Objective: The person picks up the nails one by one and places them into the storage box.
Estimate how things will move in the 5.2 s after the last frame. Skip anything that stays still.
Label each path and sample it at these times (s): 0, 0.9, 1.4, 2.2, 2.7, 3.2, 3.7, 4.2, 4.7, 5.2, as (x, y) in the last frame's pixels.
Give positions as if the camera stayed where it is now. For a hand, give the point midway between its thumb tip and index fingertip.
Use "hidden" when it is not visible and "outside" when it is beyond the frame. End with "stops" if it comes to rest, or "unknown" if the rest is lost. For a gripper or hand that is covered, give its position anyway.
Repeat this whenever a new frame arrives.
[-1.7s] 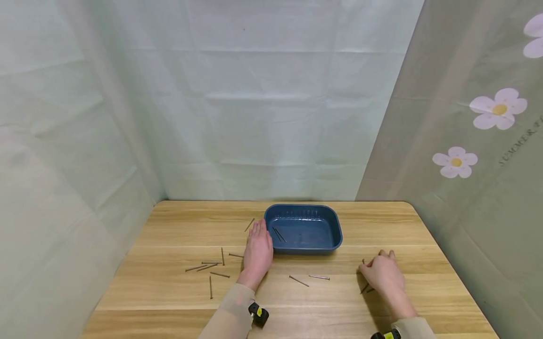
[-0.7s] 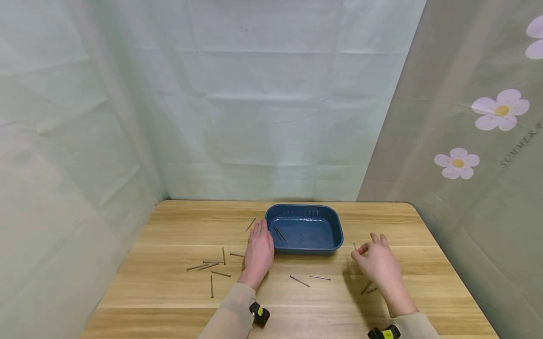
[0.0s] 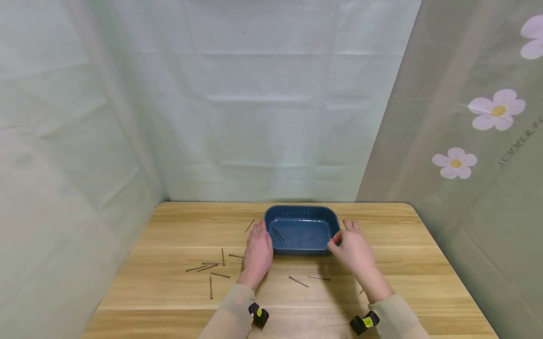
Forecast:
dark metal nail: (329, 237) (301, 232) (295, 232) (283, 232) stops
right hand: (326, 246) (296, 241) (289, 239) (279, 240) (275, 237) (276, 234) (280, 235) (288, 231) (311, 236) (342, 242)

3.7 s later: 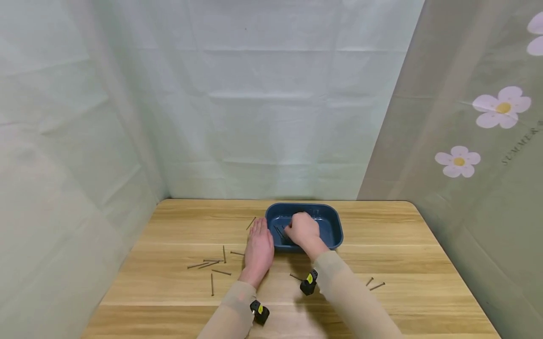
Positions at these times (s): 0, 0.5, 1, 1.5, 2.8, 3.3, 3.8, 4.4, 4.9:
dark metal nail: (377, 286) (377, 286) (377, 286) (377, 286) (377, 286) (376, 286) (374, 288) (378, 282) (357, 261)
right hand: (281, 233) (289, 229) (311, 234) (342, 240) (368, 290) (370, 290) (370, 291) (373, 286) (353, 264)

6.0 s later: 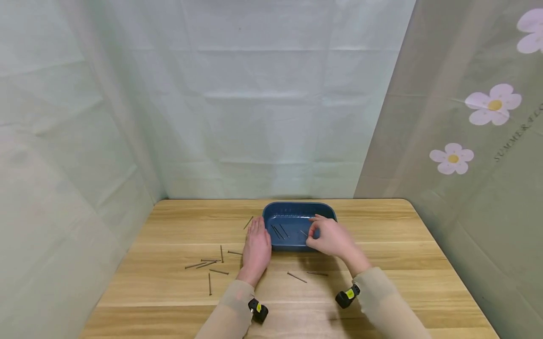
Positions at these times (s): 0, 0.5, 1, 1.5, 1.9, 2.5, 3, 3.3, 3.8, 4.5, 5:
dark metal nail: (305, 234) (296, 228) (292, 228) (288, 227) (286, 227) (285, 227) (285, 227) (284, 227) (289, 229) stops
right hand: (302, 241) (290, 234) (284, 235) (281, 233) (280, 234) (280, 234) (279, 233) (279, 230) (286, 230) (304, 224) (316, 226)

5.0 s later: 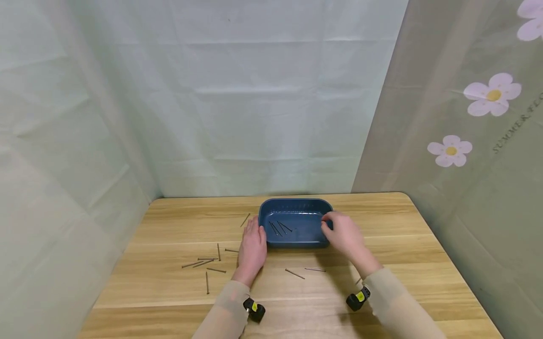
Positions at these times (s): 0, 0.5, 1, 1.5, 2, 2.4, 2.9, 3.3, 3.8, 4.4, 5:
dark metal nail: (358, 281) (358, 281) (358, 281) (359, 277) (359, 278) (359, 277) (359, 275) (361, 265) (351, 251) (336, 242) (316, 231)
right hand: (313, 223) (331, 228) (354, 269) (355, 280) (358, 283) (359, 282) (360, 281) (358, 270) (350, 257) (334, 247) (315, 237)

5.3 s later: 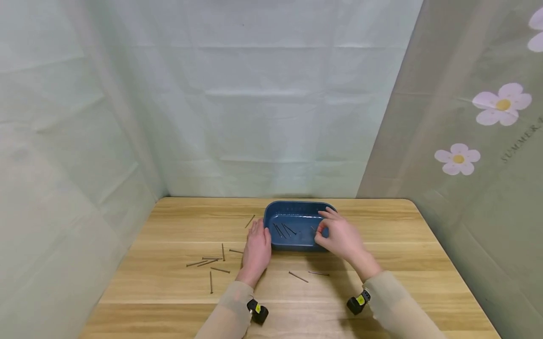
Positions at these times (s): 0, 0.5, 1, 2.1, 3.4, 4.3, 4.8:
dark metal nail: (314, 231) (305, 227) (303, 226) (293, 226) stops
right hand: (311, 237) (302, 233) (298, 234) (289, 233) (286, 226) (291, 226) (293, 225)

